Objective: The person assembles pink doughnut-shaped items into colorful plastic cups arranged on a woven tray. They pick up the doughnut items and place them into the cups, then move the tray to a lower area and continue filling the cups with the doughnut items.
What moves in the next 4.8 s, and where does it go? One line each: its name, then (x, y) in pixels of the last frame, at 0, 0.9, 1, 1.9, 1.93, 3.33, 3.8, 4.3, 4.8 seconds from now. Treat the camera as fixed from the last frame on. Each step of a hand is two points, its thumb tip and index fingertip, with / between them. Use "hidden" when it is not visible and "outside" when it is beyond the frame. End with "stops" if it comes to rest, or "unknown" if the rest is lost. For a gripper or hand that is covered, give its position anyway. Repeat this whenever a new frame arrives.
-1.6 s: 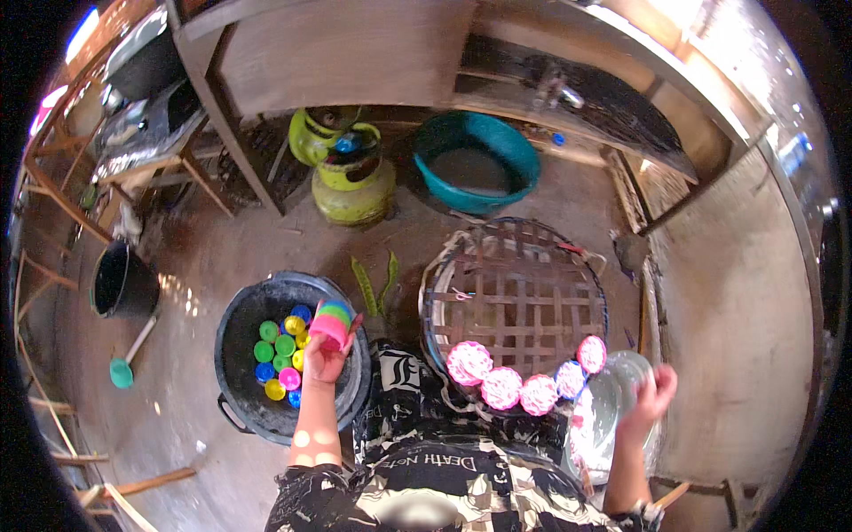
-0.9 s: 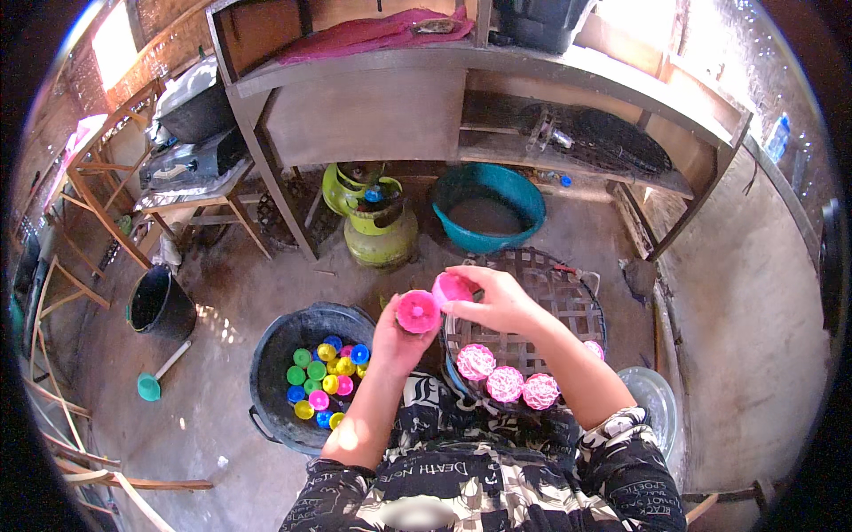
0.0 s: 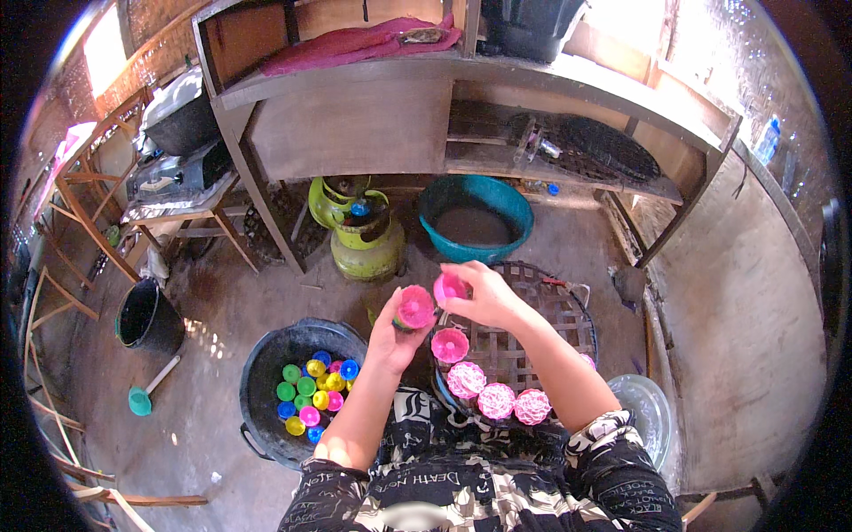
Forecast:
large pink plastic cup: (450, 289) (455, 317) (455, 317) (460, 313) (461, 314) (463, 320) stops
blue plastic cup: hidden (433, 288) (448, 274) (478, 293) stops
green plastic cup: hidden (442, 287) (456, 270) hidden hidden (499, 274) stops
green plastic cup: hidden (448, 286) (463, 269) hidden hidden (528, 279) stops
pink plastic cup: (414, 307) (457, 284) (470, 266) hidden hidden (552, 288) (556, 295) stops
yellow plastic cup: hidden hidden hidden hidden hidden hidden hidden (316, 396) (335, 397)
left hand: (396, 292)/(410, 291) (400, 272)/(439, 273) (413, 269)/(434, 268) (454, 322)/(435, 285) (454, 322)/(435, 286) (503, 289)/(496, 261) (297, 362)/(290, 354) (322, 400)/(308, 392) (327, 399)/(324, 396)
right hand: (445, 308)/(446, 271) (440, 312)/(438, 266) (452, 297)/(455, 256) (482, 279)/(507, 260) (483, 279)/(508, 261) (552, 271)/(568, 271) (632, 339)/(637, 325) (618, 375)/(624, 367) (602, 376)/(609, 368)

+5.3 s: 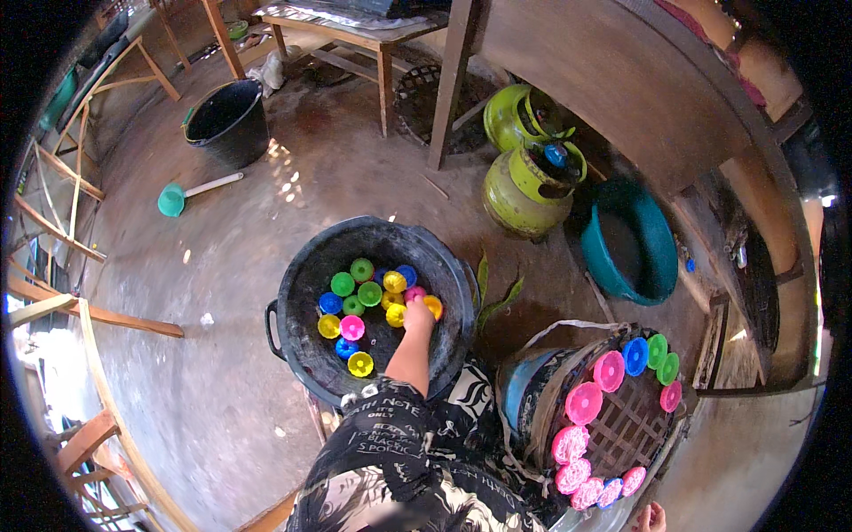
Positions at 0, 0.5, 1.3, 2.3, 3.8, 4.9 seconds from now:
yellow plastic cup: (431, 309) (430, 338) (351, 283) (635, 378) (660, 451) (660, 451)
pink plastic cup: hidden hidden hidden (652, 387) (680, 417) (672, 420)
blue plastic cup: (428, 316) (427, 326) hidden (653, 383) (647, 397) (659, 435)
green plastic cup: hidden hidden hidden (635, 364) (614, 398) (644, 433)
left hand: (424, 309)/(416, 298) (425, 345)/(420, 323) (356, 285)/(338, 282) (681, 403)/(680, 368) (689, 409)/(692, 415) (706, 412)/(686, 388)
right hand: (647, 510)/(652, 504) (646, 500)/(651, 494) (654, 498)/(658, 495) (671, 443)/(715, 401) (682, 441)/(711, 419) (658, 463)/(681, 434)

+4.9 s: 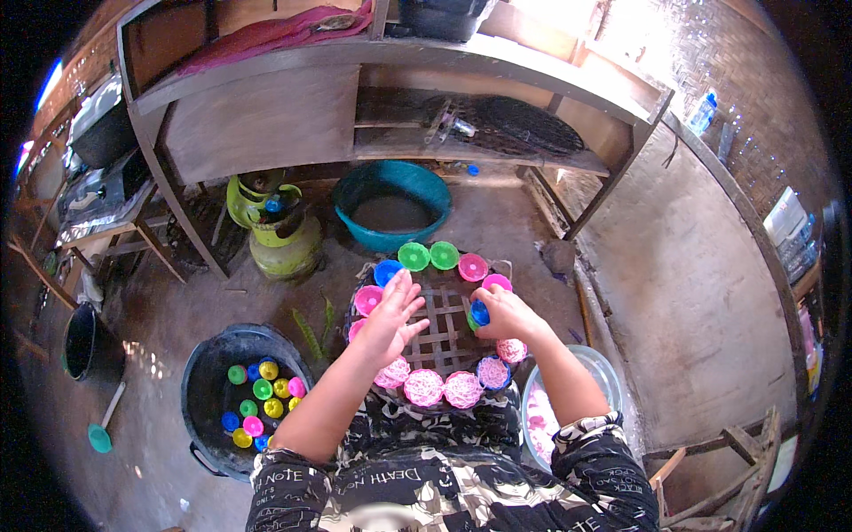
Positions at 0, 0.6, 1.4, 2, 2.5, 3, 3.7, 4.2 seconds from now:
blue plastic cup: (479, 313) (461, 343) (437, 357) stops
green plastic cup: (473, 322) (470, 336) (464, 360) (470, 350) stops
pink plastic cup: hidden hidden hidden (247, 430) (267, 383) (311, 299) (394, 325) (409, 330)
blue plastic cup: hidden hidden hidden hidden hidden (296, 301) (362, 298) (409, 295)
yellow plastic cup: hidden hidden (265, 452) (250, 423) (257, 418) (278, 297) (403, 313) (419, 288)
left hand: (404, 275)/(404, 273) (343, 283)/(359, 276) (235, 408)/(238, 411) (248, 431)/(245, 430) (255, 423)/(249, 420) (269, 303)/(272, 283) (348, 294)/(337, 273) (357, 296)/(346, 279)
right hand: (480, 334)/(477, 297) (453, 372)/(458, 329) (418, 361)/(425, 343) (488, 359)/(492, 349) (463, 346)/(467, 331) (326, 324)/(309, 262) (400, 337)/(402, 296) (402, 311)/(423, 279)

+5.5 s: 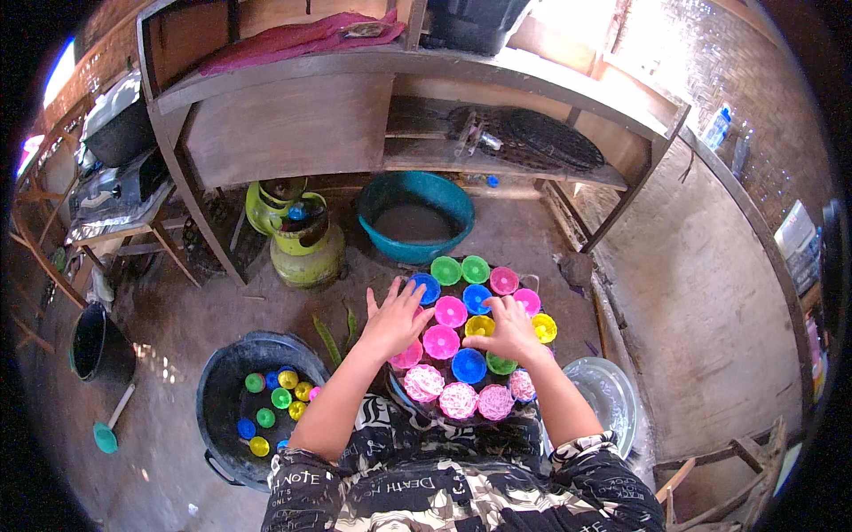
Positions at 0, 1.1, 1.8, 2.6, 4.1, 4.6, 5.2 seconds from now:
pink plastic cup: hidden hidden hidden (318, 401) (520, 294) (513, 299) (507, 305)
left hand: (431, 313)/(419, 286) (472, 325)/(458, 290) (353, 319)/(334, 296) (311, 415)/(299, 409) (530, 283)/(527, 278) (554, 292)/(548, 269) (560, 284)/(554, 258)

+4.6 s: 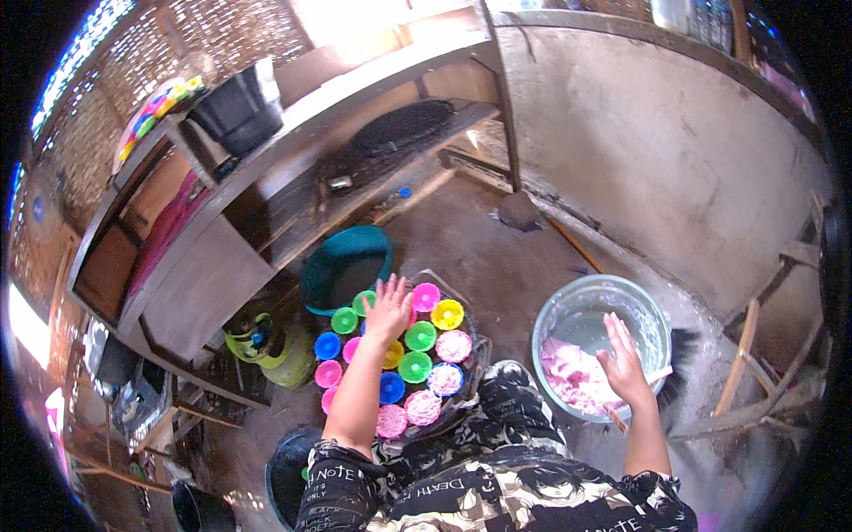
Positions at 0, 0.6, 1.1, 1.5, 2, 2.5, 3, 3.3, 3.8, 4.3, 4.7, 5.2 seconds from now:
wooden dough press: hidden hidden outside outside outside (226, 464) (370, 347) (372, 371) (380, 357) (370, 369) (368, 361) (354, 361)
left hand: (408, 299)/(398, 280) (406, 290)/(392, 269) (282, 517)/(273, 511) outside outside (286, 507)/(280, 513) (185, 390)/(218, 323) (223, 365)/(223, 305) (257, 330)/(274, 308) (251, 350)/(263, 330) (252, 347)/(262, 330) (248, 351)/(258, 335)
right hand: (597, 353)/(608, 316) (585, 431)/(594, 409) (539, 452)/(537, 436) (498, 478)/(494, 468) (551, 493)/(556, 486) (283, 529)/(263, 457) (325, 435)/(325, 420) (361, 399)/(362, 433) (368, 359)/(387, 408) (367, 379)/(387, 403) (366, 379)/(383, 394) (350, 381)/(368, 391)

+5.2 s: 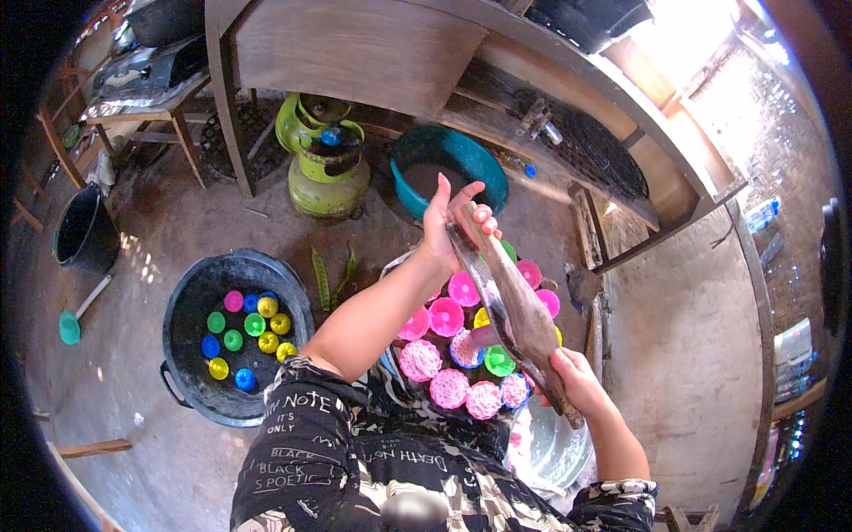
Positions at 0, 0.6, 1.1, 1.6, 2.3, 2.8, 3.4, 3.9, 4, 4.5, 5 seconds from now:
wooden dough press: (514, 309) (520, 310) (578, 328) (561, 337) (578, 340) (616, 344) (512, 306) (353, 348) (354, 348) (354, 340) (355, 338)
left hand: (435, 175)/(482, 184) (445, 153)/(498, 161) (532, 170)/(578, 188) (513, 194)/(546, 216) (551, 310)/(532, 315) (549, 352)/(534, 337) (527, 334)/(526, 298) (375, 319)/(360, 276) stops
right hand: (550, 352)/(534, 365) (556, 366)/(529, 370) (609, 366)/(572, 392) (581, 373)/(560, 398) (603, 384)/(579, 403) (630, 388)/(600, 401) (580, 392)/(560, 363) (510, 371)/(523, 363) (509, 370)/(519, 363) (520, 360)/(521, 356) (514, 366)/(517, 364)

